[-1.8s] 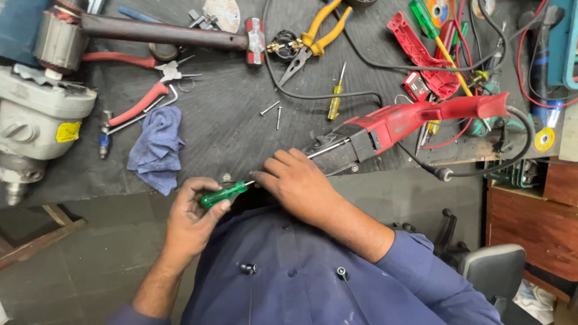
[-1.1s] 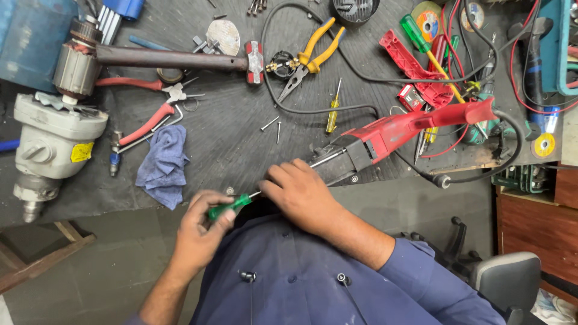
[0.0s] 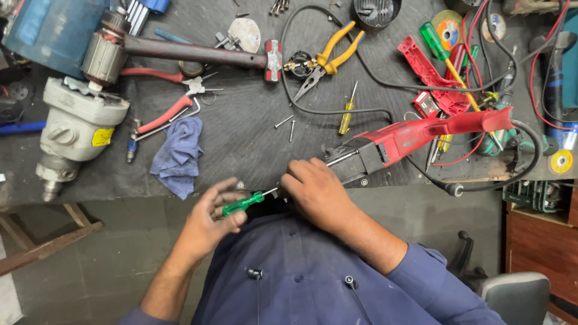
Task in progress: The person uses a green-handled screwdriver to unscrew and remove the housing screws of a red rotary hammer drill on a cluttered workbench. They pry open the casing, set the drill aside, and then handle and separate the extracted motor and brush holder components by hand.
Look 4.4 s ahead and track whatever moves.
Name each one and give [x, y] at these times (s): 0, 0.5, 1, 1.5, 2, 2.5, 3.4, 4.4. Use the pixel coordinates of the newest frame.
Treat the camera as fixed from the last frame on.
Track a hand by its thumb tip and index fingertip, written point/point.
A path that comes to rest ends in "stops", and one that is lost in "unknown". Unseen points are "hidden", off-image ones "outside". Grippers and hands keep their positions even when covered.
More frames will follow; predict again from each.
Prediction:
left hand: [242, 211]/[240, 191] [239, 216]/[243, 197] [243, 210]/[250, 201] [244, 219]/[232, 180] [238, 197]/[250, 192] [243, 213]/[242, 193] [259, 215]/[258, 200] [268, 214]/[265, 206]
right hand: [291, 191]/[291, 186] [286, 192]/[285, 187] [288, 193]/[284, 187] [285, 194]/[282, 183] [287, 191]/[287, 183] [289, 189]/[285, 177] [292, 189]/[292, 183] [362, 168]/[382, 130]

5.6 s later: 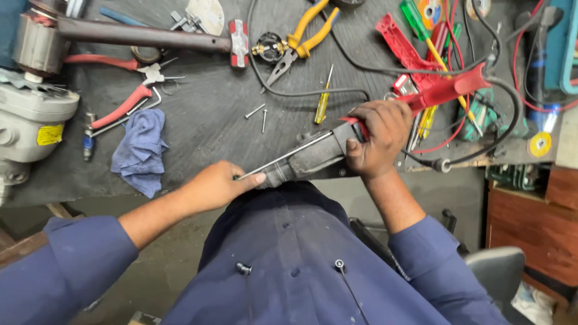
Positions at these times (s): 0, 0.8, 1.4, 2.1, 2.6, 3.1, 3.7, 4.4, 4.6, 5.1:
long green-handled screwdriver: [252, 172] [211, 119] [297, 132] [283, 198] [277, 204] [273, 202] [265, 202] [274, 193] [274, 177] [240, 188]
long silver screw: [264, 121] [264, 121] [311, 147] [358, 174] [356, 169] [349, 164] [340, 163] [341, 156] hidden hidden
left hand: [261, 179]/[247, 188] [219, 132]/[202, 129] [280, 149]/[271, 141] [267, 218]/[274, 199] [251, 226]/[257, 208] [249, 224]/[253, 207] [241, 230]/[248, 208] [254, 218]/[259, 197] [246, 198]/[260, 179] [188, 206]/[180, 188]
right hand: [345, 138]/[357, 113] [334, 90]/[362, 104] [329, 175]/[321, 161] [352, 178]/[345, 177] [353, 170]/[346, 170] [346, 165]/[339, 167] [336, 162]/[326, 167] [344, 160]/[337, 164] [305, 199]/[308, 190] [275, 183]/[268, 177]

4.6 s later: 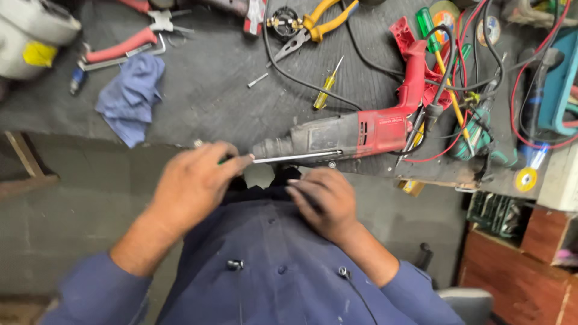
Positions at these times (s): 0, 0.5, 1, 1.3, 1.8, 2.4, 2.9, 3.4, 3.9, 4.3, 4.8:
long green-handled screwdriver: [262, 161] [225, 166] [223, 154] [232, 151] [242, 149] [241, 153] [239, 160] [240, 153] stops
left hand: [229, 177]/[248, 160] [167, 170]/[164, 152] [164, 170]/[154, 146] [164, 165]/[154, 138] [175, 174]/[171, 153] [192, 173]/[169, 153] [171, 186]/[163, 151] [172, 175]/[170, 156] [175, 167]/[170, 154] [173, 169]/[171, 177] [169, 188]/[176, 160]
right hand: [289, 189]/[293, 180] [262, 167]/[256, 159] [246, 162]/[241, 149] [254, 152]/[249, 142] [265, 148]/[261, 144] [256, 158]/[259, 154] [248, 167]/[254, 163] [256, 157]/[252, 150] [257, 161]/[253, 144] [261, 162]/[256, 140] [258, 161]/[255, 152]

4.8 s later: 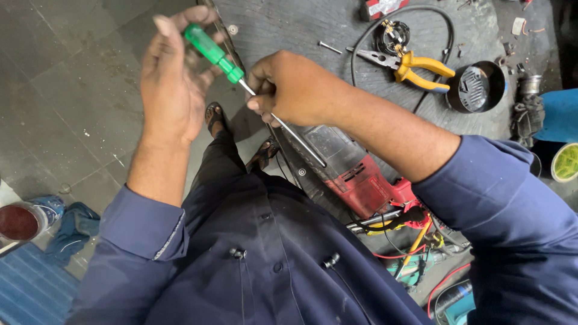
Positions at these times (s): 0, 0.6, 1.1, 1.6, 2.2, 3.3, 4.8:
long green-handled screwdriver: [248, 88] [247, 93] [251, 89] [247, 95] [248, 97] [243, 101] outside
red rotary hammer drill: [352, 178] [352, 178] [352, 178] [355, 174] [354, 183] [347, 182] [317, 179]
small yellow screwdriver: [373, 112] [373, 112] [373, 112] [373, 112] [373, 112] [373, 112] [340, 100]
left hand: [165, 30]/[197, 23] [191, 29]/[197, 15] [188, 33]/[198, 9] [196, 43]/[206, 18] [184, 54]/[192, 50] [185, 46]/[191, 64] [300, 101]/[305, 87]
right hand: [252, 109]/[258, 101] [252, 114]/[264, 96] [260, 114]/[267, 99] [337, 182]/[363, 147] [315, 195]/[364, 156] [312, 194]/[359, 151] [286, 187]/[339, 165]

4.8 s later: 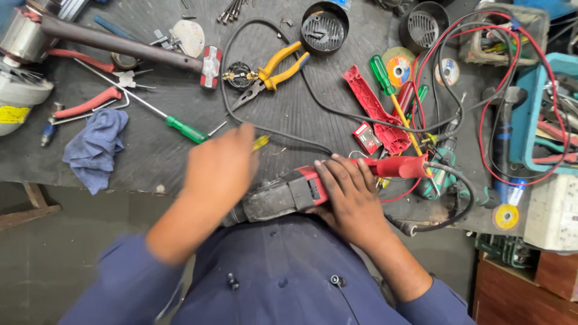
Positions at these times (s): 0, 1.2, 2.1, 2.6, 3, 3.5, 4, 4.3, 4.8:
small yellow screwdriver: [260, 143] hidden [305, 181] [304, 179] [306, 184] [306, 185] [302, 184] [308, 189] [308, 192]
left hand: [250, 156]/[242, 145] [309, 195]/[312, 166] [307, 192]/[300, 171] [304, 189]/[298, 166] [306, 196]/[300, 173] [306, 197]/[300, 173] [306, 195]/[299, 171] [312, 200]/[305, 173] [309, 198]/[305, 177]

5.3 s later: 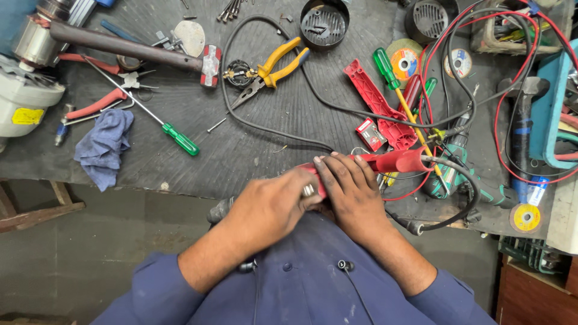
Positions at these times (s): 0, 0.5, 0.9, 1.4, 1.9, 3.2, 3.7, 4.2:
small yellow screwdriver: [308, 190] [299, 172] [301, 181] [298, 185] [297, 183] [295, 181] [302, 192] [294, 187]
left hand: [314, 198]/[310, 179] [308, 190]/[304, 169] [306, 186]/[304, 167] [307, 191]/[302, 176] [308, 192]/[301, 173] [306, 187]/[298, 170] [309, 196]/[305, 180] [306, 194]/[300, 178]

